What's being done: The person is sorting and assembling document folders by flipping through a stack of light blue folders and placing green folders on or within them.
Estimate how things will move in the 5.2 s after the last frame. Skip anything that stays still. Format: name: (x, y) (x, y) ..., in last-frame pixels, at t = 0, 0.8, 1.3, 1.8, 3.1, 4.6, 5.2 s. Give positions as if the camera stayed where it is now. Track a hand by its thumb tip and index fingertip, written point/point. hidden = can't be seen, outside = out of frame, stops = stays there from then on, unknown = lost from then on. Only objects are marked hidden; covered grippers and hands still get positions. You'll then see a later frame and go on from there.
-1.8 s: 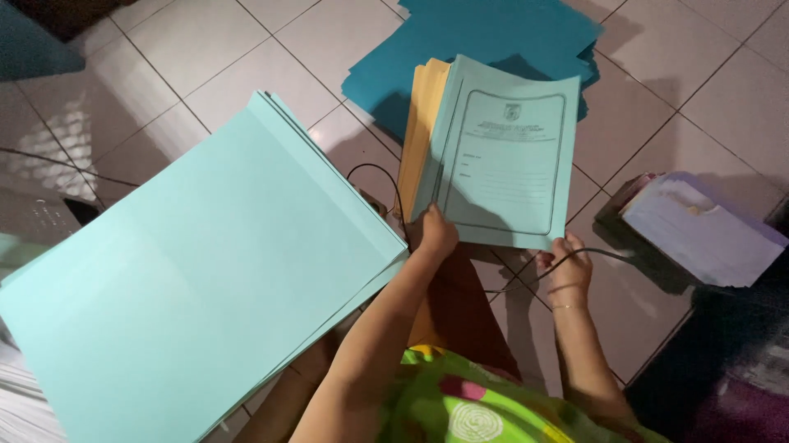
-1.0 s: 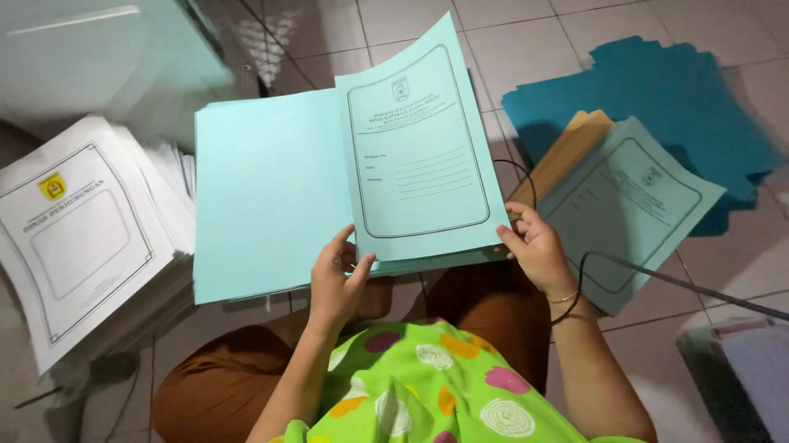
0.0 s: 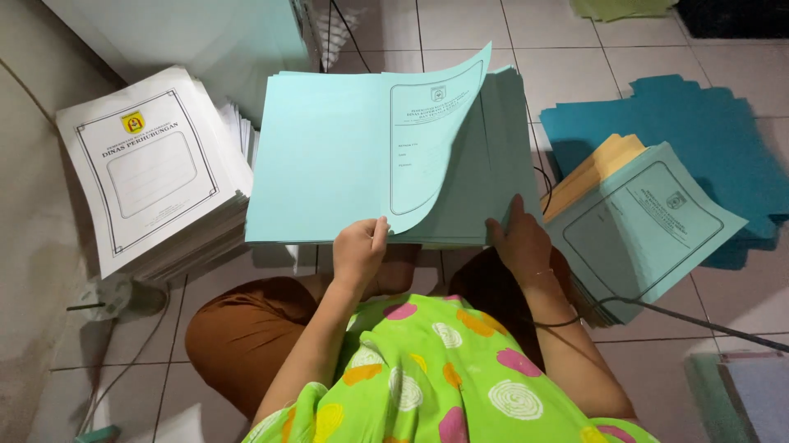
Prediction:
light blue-green printed folder: (444, 158) (434, 159) (389, 156) (386, 158) (389, 149) stops
left hand: (384, 222)/(387, 239) (384, 221)/(381, 224) (358, 231)/(364, 245) (408, 217)/(398, 204) (413, 194)/(384, 159) (377, 180)/(366, 157) (374, 182)/(366, 159)
right hand: (490, 216)/(519, 198) (494, 221)/(522, 205) (492, 219)/(522, 202) (512, 211)/(518, 201) (475, 120)/(508, 107) (394, 222)/(406, 189) (432, 215)/(452, 187)

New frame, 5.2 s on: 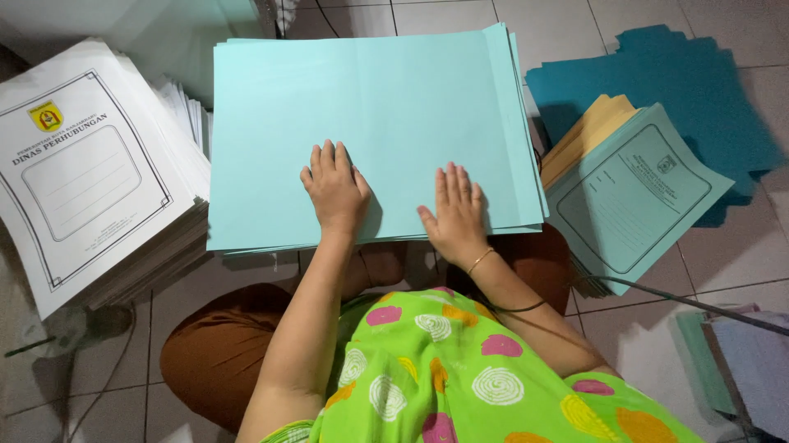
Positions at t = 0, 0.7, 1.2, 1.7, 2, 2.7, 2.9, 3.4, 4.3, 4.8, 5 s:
right hand: (421, 206)/(440, 172) (456, 115)/(485, 84) (470, 167)/(498, 134) (456, 80)/(494, 58) (458, 100)/(489, 75) (410, 215)/(420, 181) (480, 204)/(507, 176) (423, 218)/(428, 184) (470, 146)/(495, 114) (458, 71)/(486, 46) (461, 79)/(486, 53)

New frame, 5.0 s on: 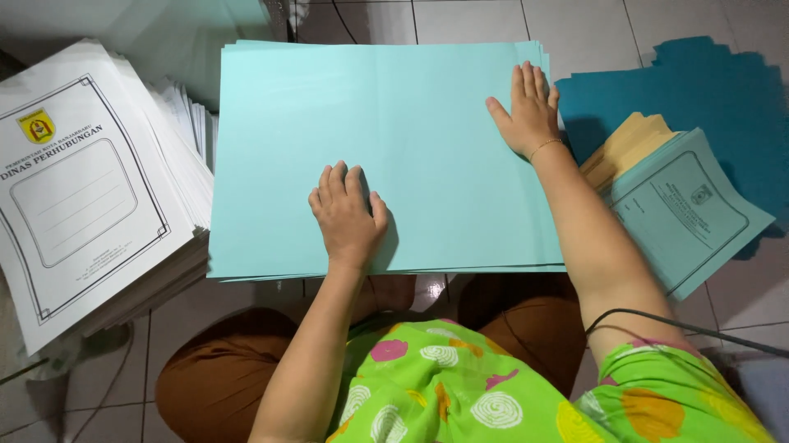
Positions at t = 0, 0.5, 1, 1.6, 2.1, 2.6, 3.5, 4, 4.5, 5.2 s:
left hand: (374, 197)/(357, 170) (376, 195)/(358, 169) (376, 193)/(359, 169) (392, 200)/(373, 167) (421, 206)/(411, 153) (419, 186)/(410, 138) (424, 207)/(396, 167) (351, 237)/(303, 209) (310, 236)/(266, 212) (411, 112)/(401, 76)
right hand: (487, 99)/(516, 71) (434, 234)/(461, 196) (506, 232)/(543, 205) (492, 230)/(516, 197) (506, 195)/(534, 162) (506, 193)/(533, 161) (507, 192)/(533, 160) (504, 190)/(531, 160) (506, 188)/(531, 158) (510, 194)/(536, 163)

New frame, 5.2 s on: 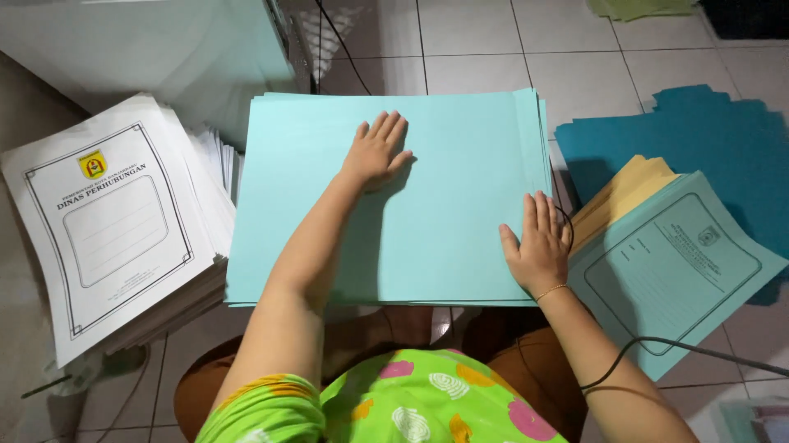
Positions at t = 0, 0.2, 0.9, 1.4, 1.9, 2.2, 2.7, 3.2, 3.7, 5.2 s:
left hand: (411, 153)/(403, 121) (416, 155)/(396, 123) (420, 142)/(402, 111) (370, 266)/(347, 231) (394, 277)/(370, 239) (300, 269)/(266, 245) (415, 239)/(422, 201) (421, 181)/(396, 150) (426, 174)/(405, 140) (326, 269)/(286, 244)

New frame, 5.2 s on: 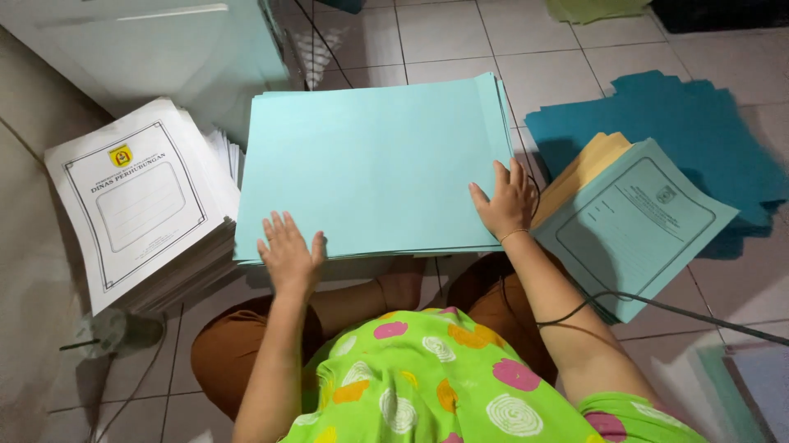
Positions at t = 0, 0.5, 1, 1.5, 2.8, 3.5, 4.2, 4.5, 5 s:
light blue-green printed folder: (636, 226) (636, 226) (636, 226) (636, 226) (697, 212) (439, 160) (433, 160) (433, 160) (432, 167)
left hand: (322, 233)/(286, 215) (257, 248)/(237, 251) (253, 250)/(238, 245) (314, 233)/(281, 208) (597, 223)/(594, 205) (387, 241)/(372, 220) (418, 254)/(387, 247) (400, 241)/(392, 246) (382, 247)/(375, 250)
right hand: (472, 186)/(496, 165) (474, 192)/(522, 165) (506, 182)/(521, 170) (546, 203)/(551, 190) (711, 315)/(716, 311) (513, 235)/(518, 216) (494, 232)/(511, 219) (504, 209)/(511, 211) (475, 229)/(477, 204)

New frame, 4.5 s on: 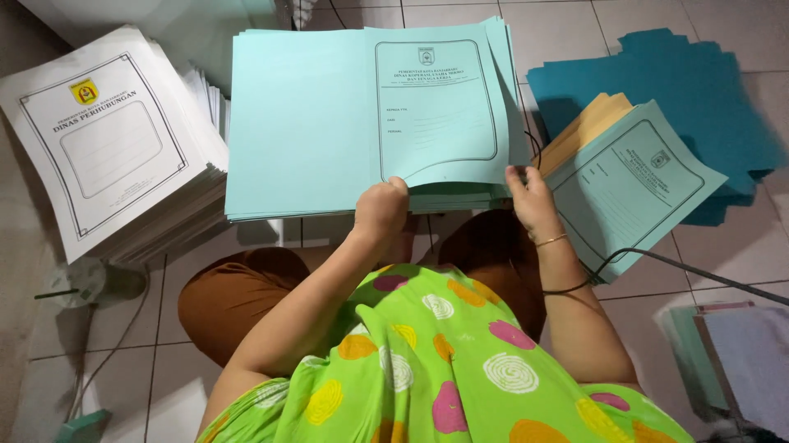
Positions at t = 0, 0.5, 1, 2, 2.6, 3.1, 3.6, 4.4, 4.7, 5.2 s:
light blue-green printed folder: (438, 111) (438, 117) (442, 114) (372, 116) stops
left hand: (399, 196)/(391, 200) (383, 199)/(376, 202) (396, 198)/(389, 198) (401, 145)/(373, 106) (399, 144)/(369, 109) (396, 142)/(367, 108) (381, 134)/(367, 107) (364, 139)/(361, 111) stops
right hand: (508, 166)/(514, 169) (478, 185)/(482, 159) (464, 193)/(471, 162) (493, 190)/(511, 163) (457, 47)/(488, 33) (465, 166)/(506, 141) (453, 56)/(483, 37) (405, 180)/(423, 147) (456, 178)/(489, 154) (467, 178)/(493, 152)

